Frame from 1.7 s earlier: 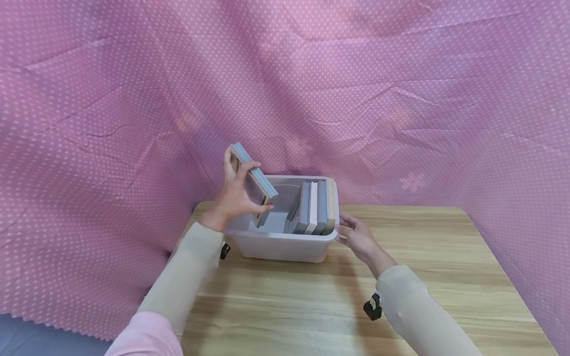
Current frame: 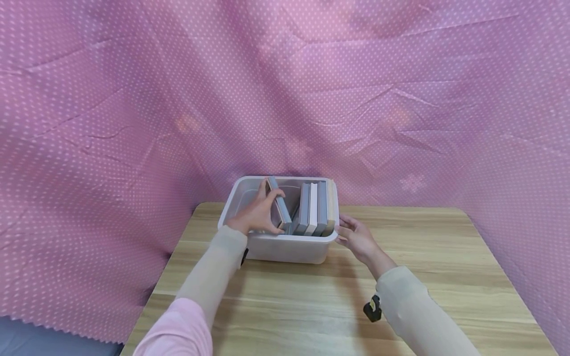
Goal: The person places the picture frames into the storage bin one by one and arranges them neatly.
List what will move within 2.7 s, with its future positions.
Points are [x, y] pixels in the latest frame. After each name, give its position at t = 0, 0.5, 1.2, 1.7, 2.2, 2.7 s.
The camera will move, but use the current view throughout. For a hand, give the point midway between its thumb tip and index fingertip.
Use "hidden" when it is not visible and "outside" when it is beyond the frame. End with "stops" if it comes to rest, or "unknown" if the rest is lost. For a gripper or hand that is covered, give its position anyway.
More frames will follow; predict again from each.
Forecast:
blue-gray picture frame: [279, 205] [285, 206] [289, 206] stops
left hand: [280, 214] [285, 214] [290, 212] [290, 210] [291, 210] [288, 206]

